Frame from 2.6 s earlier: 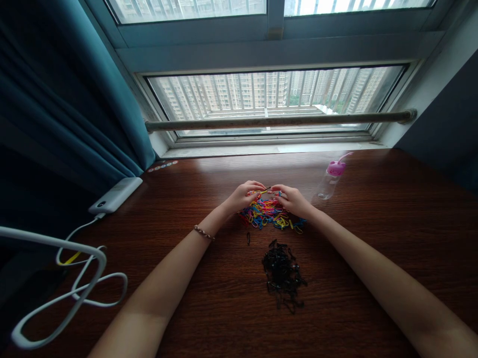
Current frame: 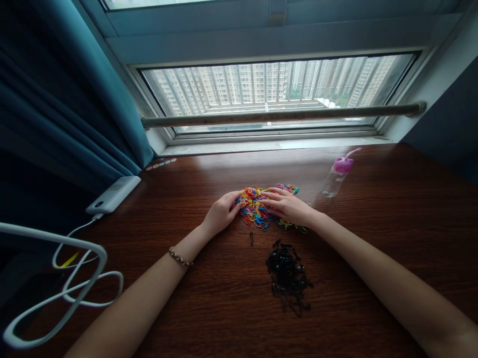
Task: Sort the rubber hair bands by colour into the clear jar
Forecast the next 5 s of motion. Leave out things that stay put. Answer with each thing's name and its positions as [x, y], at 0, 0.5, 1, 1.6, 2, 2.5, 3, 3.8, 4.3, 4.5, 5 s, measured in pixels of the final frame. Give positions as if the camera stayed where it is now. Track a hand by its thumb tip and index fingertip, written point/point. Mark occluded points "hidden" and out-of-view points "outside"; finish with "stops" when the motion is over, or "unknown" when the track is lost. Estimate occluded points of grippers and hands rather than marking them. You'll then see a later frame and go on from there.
pile of multicoloured hair bands: [264, 207] [273, 209] [275, 208] [269, 208] [266, 207] [270, 208] [273, 209] [275, 204] [279, 210] [279, 210] [277, 207]
left hand: [242, 205]/[245, 193] [246, 208]/[250, 193] [265, 187]/[265, 180] [252, 190]/[254, 188] [256, 195]/[260, 189] [261, 197]/[264, 196] [260, 198]/[259, 198] [267, 241]/[266, 241] [268, 207]/[268, 210] [264, 220]/[264, 223] [262, 203]/[266, 191]

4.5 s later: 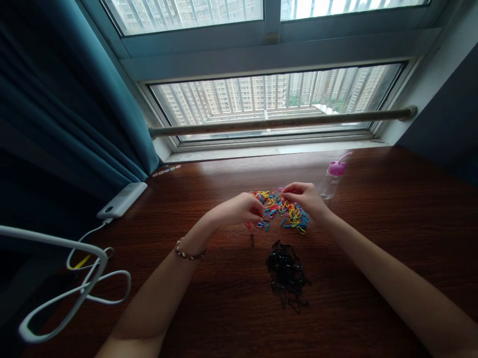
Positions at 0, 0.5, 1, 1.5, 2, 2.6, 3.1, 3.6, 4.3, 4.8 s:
left hand: [263, 221]/[263, 224] [262, 206]/[266, 194] [252, 187]/[252, 185] [252, 188]/[252, 188] [255, 189]/[250, 193] [244, 199]/[235, 199] [252, 192]/[250, 189] [267, 208]/[272, 204] [263, 202]/[271, 197] [262, 198]/[267, 196]
right hand: [282, 194]/[282, 193] [286, 203]/[285, 199] [299, 179]/[298, 175] [300, 178]/[299, 175] [300, 177]/[296, 176] [290, 208]/[282, 207] [303, 191]/[299, 193] [299, 190]/[296, 191] [303, 204]/[301, 206] unknown

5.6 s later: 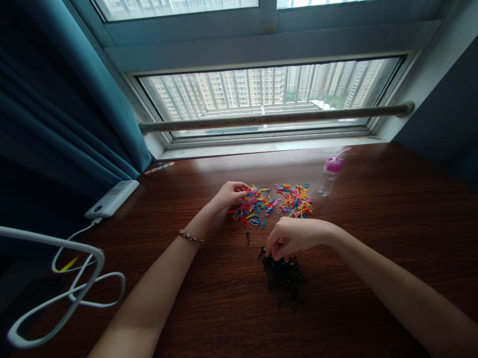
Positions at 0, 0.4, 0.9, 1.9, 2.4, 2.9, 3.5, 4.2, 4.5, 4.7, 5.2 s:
pile of multicoloured hair bands: [272, 204] [269, 204] [269, 206] [275, 204] [267, 204] [262, 202] [264, 203] stops
left hand: [252, 193]/[251, 192] [241, 185]/[244, 182] [256, 203]/[256, 191] [269, 212]/[279, 208] [248, 195]/[250, 196] [242, 200]/[237, 188] [251, 205]/[253, 195] [243, 190]/[248, 176] [252, 191]/[252, 182] [264, 204]/[268, 189] [258, 201]/[263, 196]
right hand: [277, 257]/[270, 260] [296, 205]/[297, 197] [286, 197]/[282, 191] [288, 189]/[281, 188] [287, 197]/[284, 194] [278, 221]/[273, 221] [288, 210]/[284, 213] [288, 195]/[287, 185] [276, 204]/[278, 189] [268, 218]/[264, 200] [285, 198]/[280, 198]

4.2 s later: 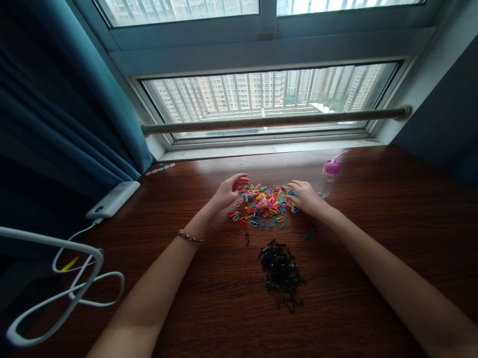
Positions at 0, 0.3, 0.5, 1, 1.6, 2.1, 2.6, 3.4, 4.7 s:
left hand: [242, 191]/[248, 177] [252, 192]/[252, 184] [264, 206]/[267, 191] [257, 203]/[262, 197] [246, 182]/[247, 179] [240, 177]/[246, 177] [245, 183]/[246, 183] [247, 238]/[245, 240] [261, 265]/[274, 257]
right hand: [288, 196]/[287, 187] [276, 205]/[277, 190] [267, 219]/[263, 201] [284, 199]/[280, 200] [297, 180]/[291, 176] [298, 177]/[292, 175] [295, 182]/[288, 178] [304, 237]/[302, 236] [321, 197]/[341, 178]

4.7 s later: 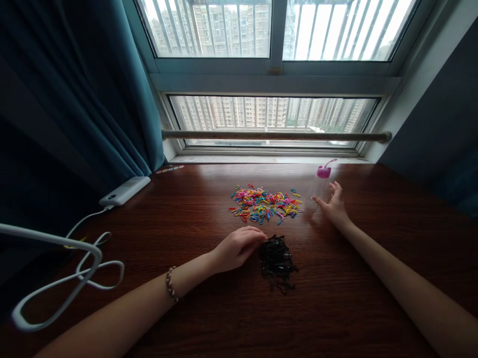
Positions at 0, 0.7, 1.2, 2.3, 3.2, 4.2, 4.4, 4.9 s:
clear plastic jar: [318, 191] [318, 185] [271, 244] [269, 243] [269, 248] [267, 240] [269, 243] [254, 218]
pink jar lid with loop: [323, 171] [328, 168] [276, 218] [301, 237] [307, 239] [301, 231] [303, 235] [318, 203]
left hand: [259, 245]/[271, 240] [257, 243]/[268, 235] [270, 271]/[267, 236] [262, 244]/[259, 236] [259, 231]/[266, 261] [257, 226]/[263, 254] [257, 227]/[262, 260] [252, 233]/[262, 229]
right hand: [314, 198]/[332, 182] [314, 198]/[317, 188] [272, 279]/[270, 254] [293, 245]/[289, 218] [306, 248]/[293, 249] [299, 240]/[293, 223] [308, 237]/[301, 238] [315, 206]/[317, 200]

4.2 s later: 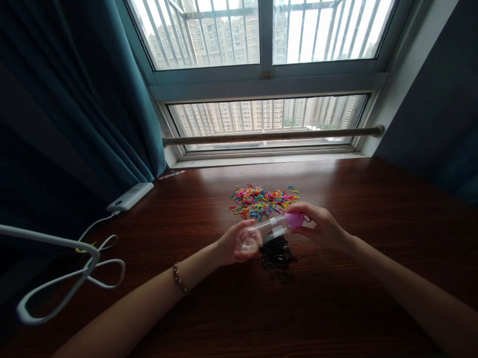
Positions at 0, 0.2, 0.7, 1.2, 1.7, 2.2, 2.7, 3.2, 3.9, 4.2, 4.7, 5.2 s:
clear plastic jar: [264, 233] [266, 236] [251, 212] [255, 214] [275, 216] [326, 208] [323, 206] stops
pink jar lid with loop: [294, 221] [297, 225] [313, 197] stops
small bunch of black hair bands: hidden hidden hidden hidden hidden hidden hidden hidden [269, 239] [270, 237] [273, 230] [270, 219]
left hand: [255, 220]/[261, 245] [255, 222]/[260, 251] [249, 226]/[259, 223] [259, 233]/[259, 217] [276, 235]/[273, 214] [272, 225]/[274, 214] [269, 223]/[271, 224] [273, 231]/[273, 229] [265, 220]/[268, 228] [268, 223]/[270, 228] [270, 236]/[274, 228] [267, 220]/[267, 220]
right hand: [294, 230]/[288, 215] [302, 227]/[295, 228] [310, 200]/[313, 194] [315, 202]/[318, 194] [281, 232]/[282, 207] [318, 213]/[320, 206] [318, 214]/[320, 206] [331, 208]/[347, 199] [279, 250]/[278, 246] [280, 245]/[278, 244] [276, 232]/[273, 232] [275, 221]/[275, 219]

